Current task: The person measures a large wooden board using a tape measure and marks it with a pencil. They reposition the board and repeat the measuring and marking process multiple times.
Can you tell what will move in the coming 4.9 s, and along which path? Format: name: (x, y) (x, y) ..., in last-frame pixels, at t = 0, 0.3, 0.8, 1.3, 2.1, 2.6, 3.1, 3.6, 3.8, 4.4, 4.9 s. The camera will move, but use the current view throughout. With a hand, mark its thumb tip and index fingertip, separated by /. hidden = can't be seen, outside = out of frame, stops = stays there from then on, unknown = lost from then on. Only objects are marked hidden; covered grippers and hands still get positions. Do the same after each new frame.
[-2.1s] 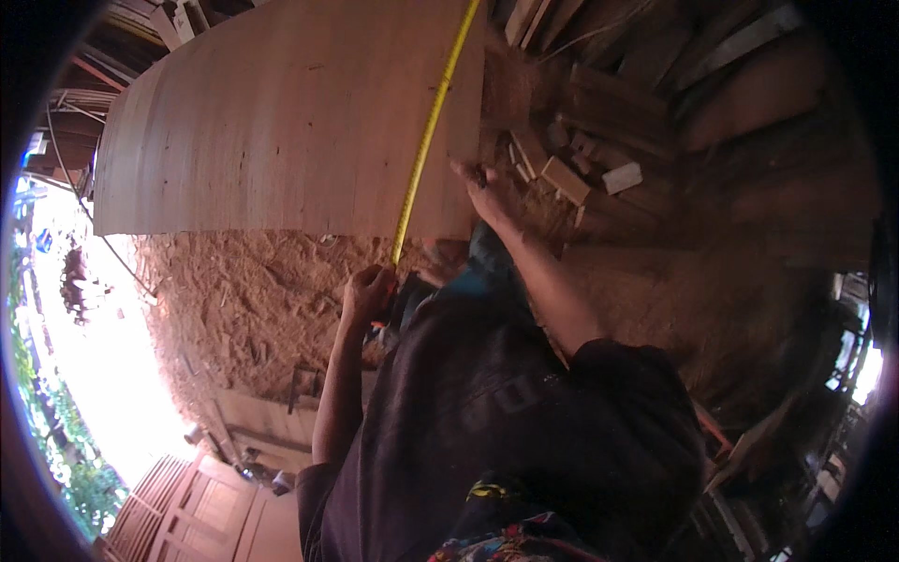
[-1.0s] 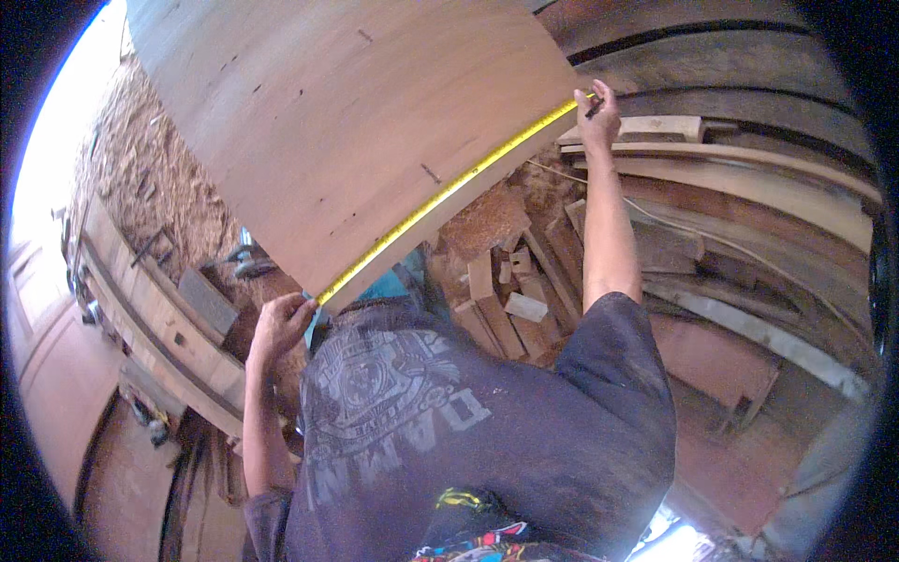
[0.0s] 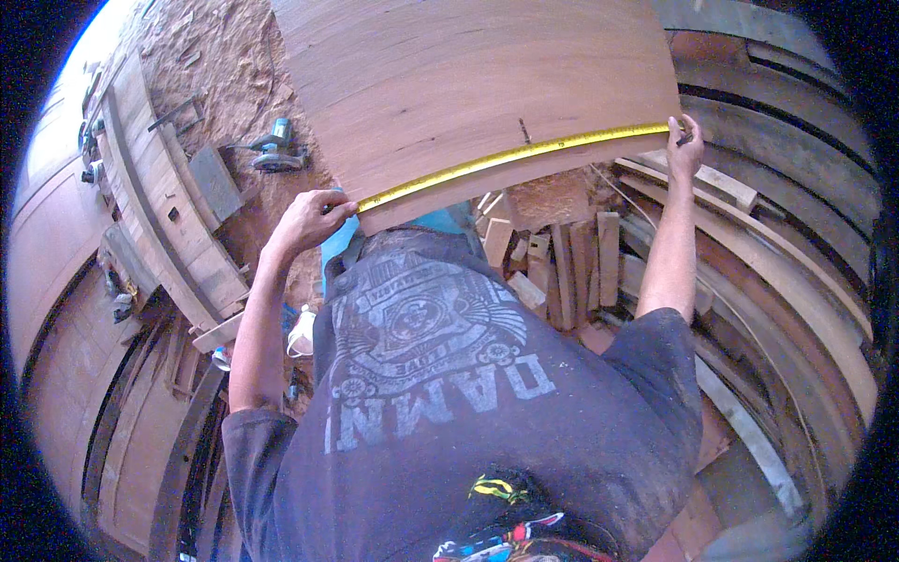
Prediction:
black pencil: (684, 136) (682, 139) (682, 123) (486, 135) (475, 136) stops
right hand: (669, 115)/(681, 114) (668, 114)/(680, 112) (670, 102)/(665, 90) (446, 149)/(442, 147) (441, 158)/(444, 156) stops

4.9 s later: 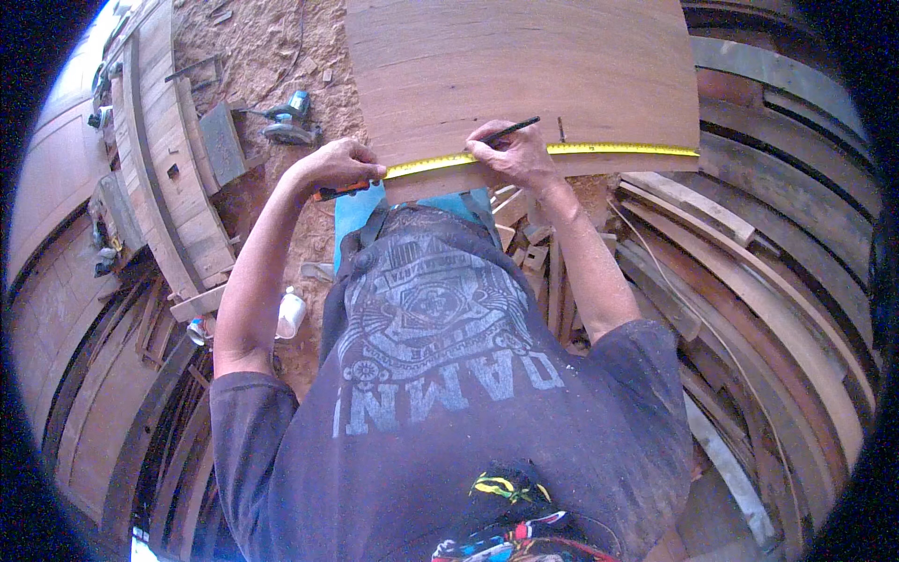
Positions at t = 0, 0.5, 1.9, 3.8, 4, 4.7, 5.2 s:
orange and black tape measure with yellow blade: (354, 187) (353, 186) (358, 197) (224, 90) (223, 47) hidden hidden
black pencil: (507, 131) (508, 131) (508, 130) outside outside hidden hidden
left hand: (387, 171)/(372, 181) (385, 171)/(372, 178) (384, 181)/(371, 189) (211, 54)/(225, 68) (210, 22)/(223, 33) unknown
right hand: (471, 146)/(473, 144) (472, 145)/(472, 144) (469, 143)/(471, 142) outside outside unknown

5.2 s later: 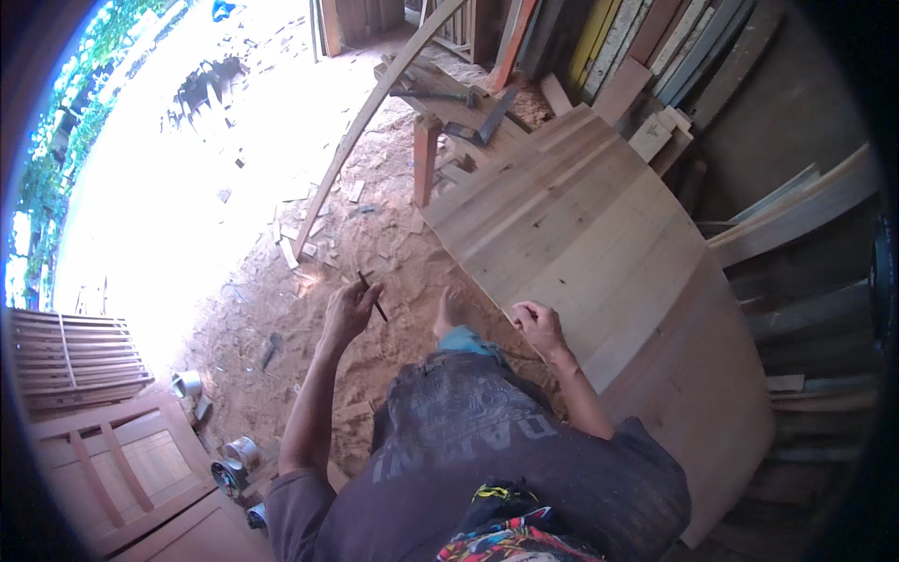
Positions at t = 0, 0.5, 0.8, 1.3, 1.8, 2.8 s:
left hand: (382, 288)/(372, 295) (433, 141)/(426, 136) (464, 128)/(464, 126) (466, 139)/(473, 131) (466, 119)/(469, 116) (382, 137)/(369, 112)
right hand: (517, 307)/(515, 311) (518, 276)/(512, 283) (516, 323)/(512, 327) (472, 306)/(469, 311) (477, 313)/(470, 319) (414, 140)/(412, 148)

